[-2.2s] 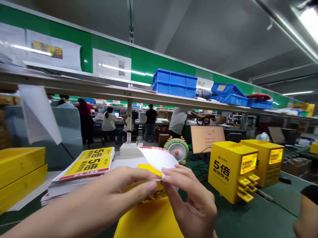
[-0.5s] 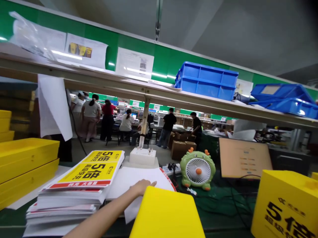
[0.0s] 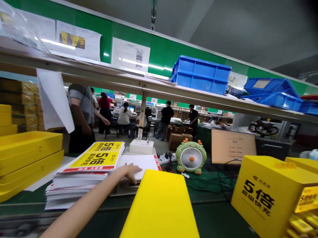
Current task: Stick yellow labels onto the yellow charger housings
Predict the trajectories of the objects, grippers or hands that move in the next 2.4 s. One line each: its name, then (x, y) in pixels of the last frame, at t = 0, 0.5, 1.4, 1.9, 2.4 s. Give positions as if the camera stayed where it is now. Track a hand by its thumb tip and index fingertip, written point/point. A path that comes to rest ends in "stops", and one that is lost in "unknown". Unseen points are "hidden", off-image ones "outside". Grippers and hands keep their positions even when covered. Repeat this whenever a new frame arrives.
yellow printed label: hidden outside (140, 134) (171, 201) (169, 218)
white backing sheet with red edge: (140, 165) (125, 198) stops
left hand: (140, 181)/(142, 172) outside/(200, 220) (119, 143)/(116, 135) (151, 201)/(152, 176) (148, 219)/(150, 187)

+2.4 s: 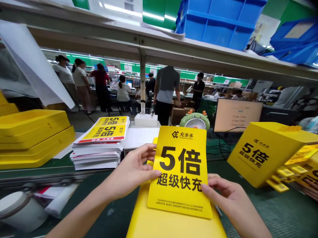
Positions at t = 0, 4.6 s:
left hand: (163, 172)/(161, 149) (106, 146)/(105, 137)
right hand: (201, 185)/(201, 192) (204, 209)/(175, 192)

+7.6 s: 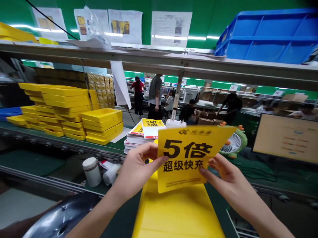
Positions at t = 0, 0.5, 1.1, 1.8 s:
yellow printed label: (188, 157) (178, 164) stops
left hand: (167, 157)/(166, 152) (163, 170)/(158, 152) stops
right hand: (200, 167)/(196, 154) (192, 178)/(187, 166) stops

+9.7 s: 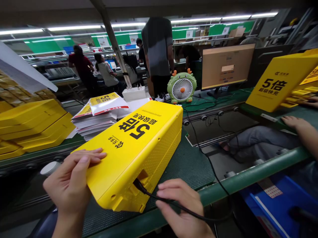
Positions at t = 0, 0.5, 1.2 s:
black power cable: (181, 207) (176, 198) (173, 206)
left hand: (90, 157)/(98, 162) (87, 158)/(97, 163) (96, 162)/(107, 151)
right hand: (159, 200)/(156, 196) (143, 188)/(140, 189) (142, 187)/(136, 188)

